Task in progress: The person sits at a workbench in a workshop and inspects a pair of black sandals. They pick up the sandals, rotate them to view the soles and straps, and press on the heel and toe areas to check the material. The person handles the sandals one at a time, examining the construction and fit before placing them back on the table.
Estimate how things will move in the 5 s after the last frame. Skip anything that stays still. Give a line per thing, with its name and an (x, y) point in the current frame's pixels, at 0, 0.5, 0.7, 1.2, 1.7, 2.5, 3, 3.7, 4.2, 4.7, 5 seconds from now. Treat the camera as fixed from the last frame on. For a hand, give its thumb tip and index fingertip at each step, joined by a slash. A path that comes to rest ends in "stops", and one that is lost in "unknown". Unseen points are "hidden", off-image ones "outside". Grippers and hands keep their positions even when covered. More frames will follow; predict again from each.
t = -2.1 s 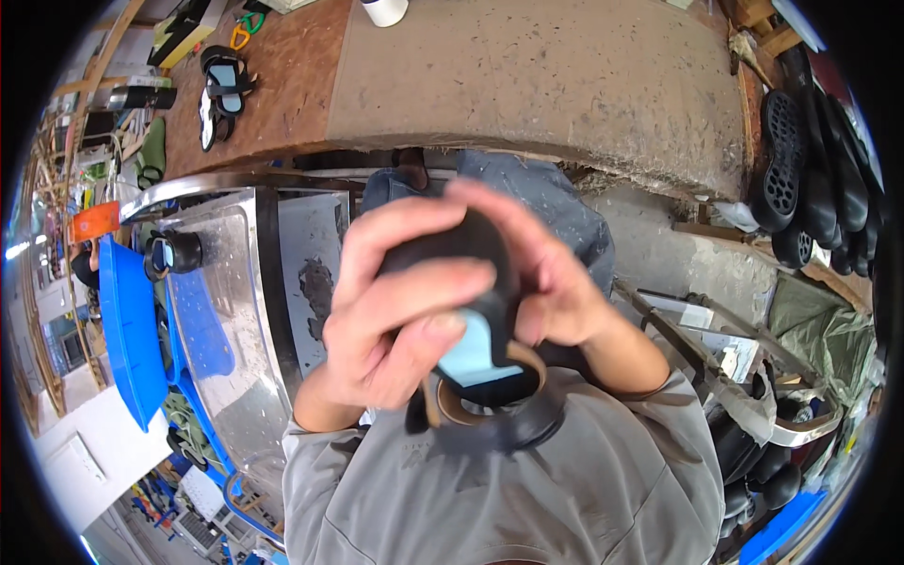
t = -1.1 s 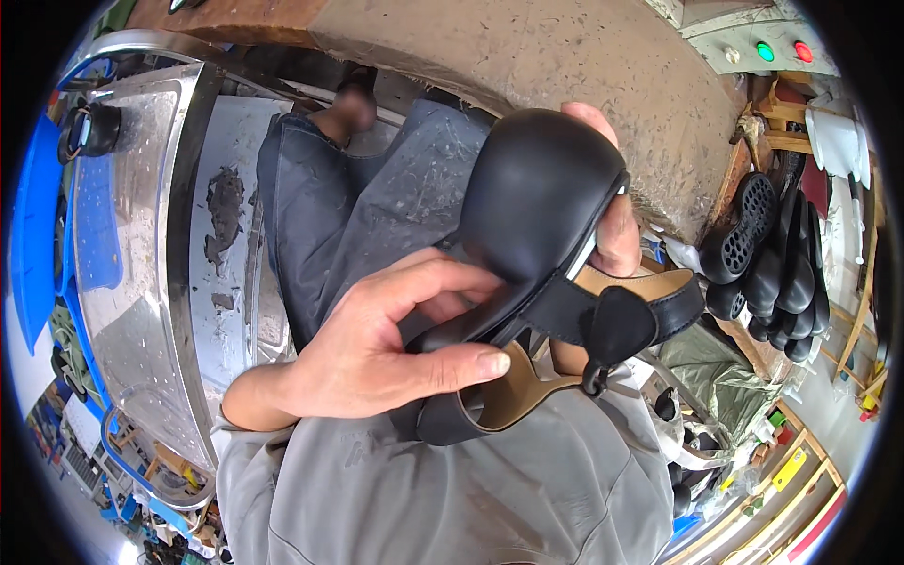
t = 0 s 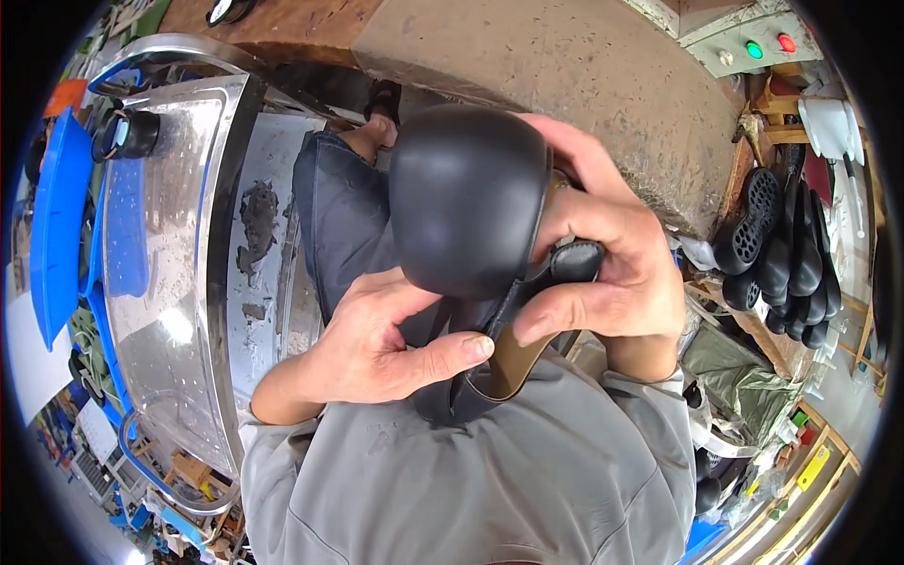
black heeled sandal with light blue insole: (477, 268) (456, 283) (455, 285) (461, 274) (476, 272) (507, 282) (505, 292) (516, 278) (509, 266) (468, 263) (425, 257)
left hand: (479, 349)/(488, 282) (431, 335)/(464, 294) (428, 328)/(458, 297) (463, 368)/(457, 314) (460, 365)/(455, 307) (471, 360)/(459, 311) (463, 378)/(447, 313) (462, 342)/(455, 298) (476, 331)/(454, 287) (430, 289)/(407, 243) (411, 246)/(418, 216)
right hand: (513, 326)/(539, 263) (487, 312)/(530, 274) (490, 303)/(526, 256) (475, 341)/(537, 167) (504, 360)/(556, 134) (526, 321)/(510, 159) (573, 306)/(557, 115) (542, 290)/(541, 134) (507, 284)/(513, 138) (451, 235)/(458, 127) (424, 112)/(447, 80)

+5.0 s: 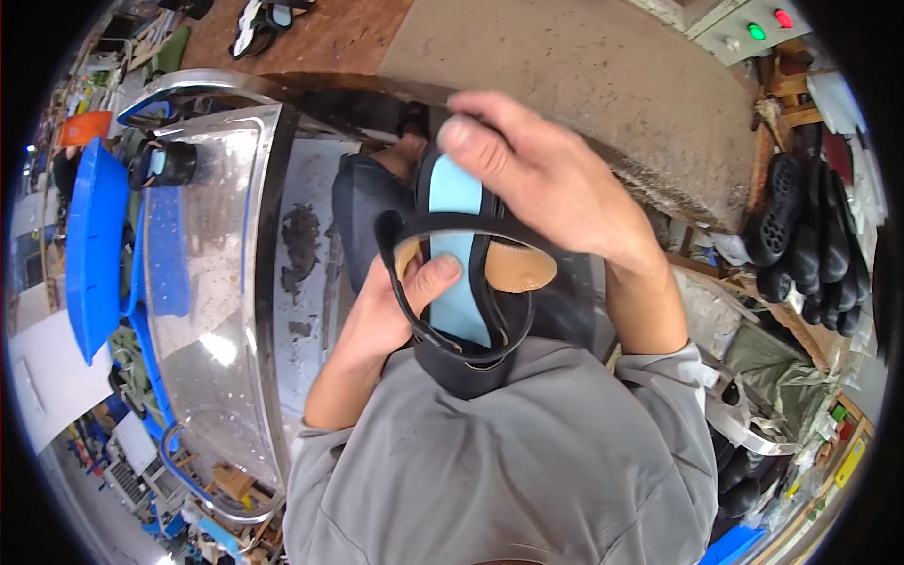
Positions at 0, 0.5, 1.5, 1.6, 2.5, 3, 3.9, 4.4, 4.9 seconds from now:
black heeled sandal with light blue insole: (466, 268) (427, 270) (420, 284) (422, 285) (437, 284) (488, 279) (525, 372) (399, 241) (432, 265)
left hand: (453, 258)/(458, 231) (408, 303)/(455, 259) (445, 372)/(438, 323) (447, 370)/(443, 326) (435, 325)/(464, 281) (484, 335)/(488, 280) (499, 373)/(552, 261) (315, 160)/(327, 116) (426, 277)/(394, 115)
right hand: (455, 136)/(473, 102) (501, 279)/(483, 299) (493, 371)/(511, 374) (490, 370)/(512, 373) (477, 335)/(419, 220) (559, 346)/(517, 147) (523, 351)/(527, 295) (514, 353)/(522, 243) (503, 280)/(504, 310)

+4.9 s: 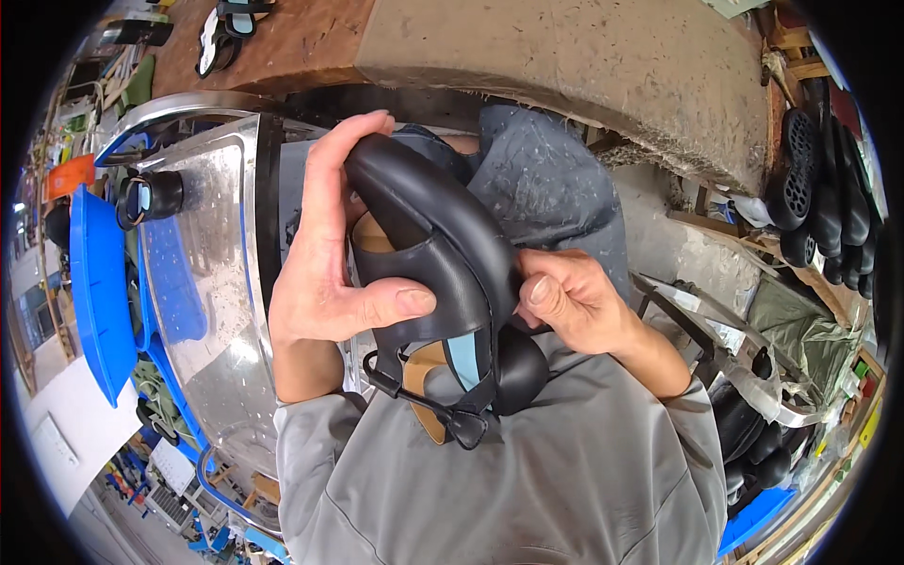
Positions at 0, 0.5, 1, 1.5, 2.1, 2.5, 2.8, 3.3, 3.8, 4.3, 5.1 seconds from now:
black heeled sandal with light blue insole: (445, 282) (476, 302) (483, 306) (478, 304) (475, 298) (479, 294) (511, 299) (591, 296) (593, 295) (541, 159) (468, 302)
left hand: (440, 308)/(375, 112) (480, 288)/(426, 140) (476, 266)/(423, 145) (492, 335)/(377, 145) (489, 328)/(375, 143) (487, 323)/(387, 142) (509, 373)/(437, 107) (471, 158)/(587, 145) (496, 182)/(590, 151) (496, 219)/(505, 167) (504, 396)/(502, 313)
right hand: (527, 288)/(530, 312) (562, 256)/(535, 289) (526, 268)/(525, 272) (520, 311)/(518, 298) (516, 335)/(514, 320) (506, 354)/(502, 323) (535, 322)/(526, 155) (576, 241)/(557, 116) (572, 249)/(552, 135) (697, 134)/(697, 73) (555, 371)/(574, 389)

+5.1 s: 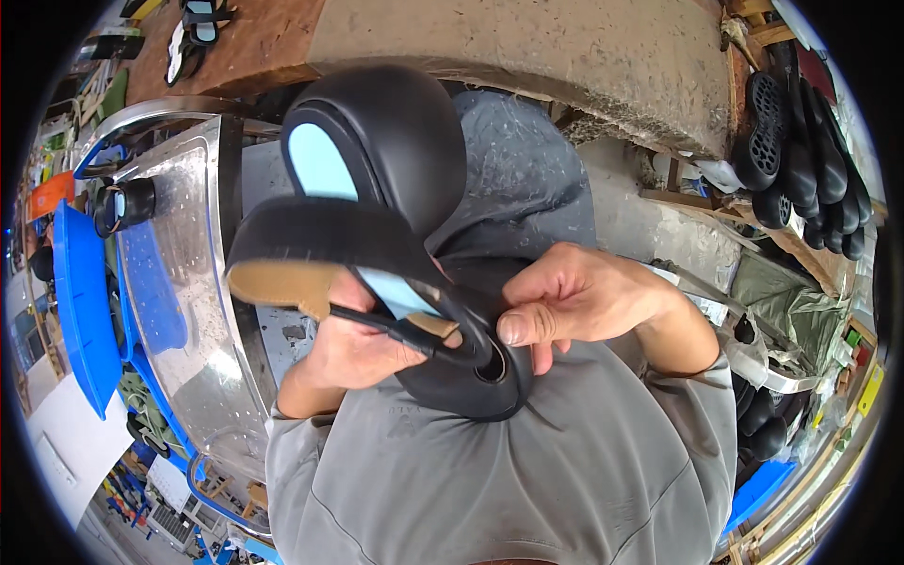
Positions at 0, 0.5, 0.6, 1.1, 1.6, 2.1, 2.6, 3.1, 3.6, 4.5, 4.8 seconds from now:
black heeled sandal with light blue insole: (403, 268) (389, 256) (395, 256) (485, 237) (472, 259) (409, 263) (382, 252) (399, 300) (415, 167) (461, 284) (473, 268)
left hand: (448, 364)/(439, 277) (451, 335)/(407, 252) (450, 329)/(404, 253) (469, 289)/(476, 236) (344, 217)/(483, 146) (307, 250)/(432, 160) (286, 253)/(418, 122) (312, 257)/(449, 150) (283, 190)/(276, 135) (445, 200)/(436, 90) (463, 156)/(476, 84)
right hand: (494, 331)/(527, 357) (491, 332)/(516, 340) (496, 341)/(516, 338) (528, 194)/(513, 57) (480, 262)/(432, 91) (384, 257)/(359, 103) (398, 308)/(365, 99) (434, 380)/(310, 138) (594, 216)/(590, 124) (490, 111)/(515, 189) (493, 113)/(502, 152)

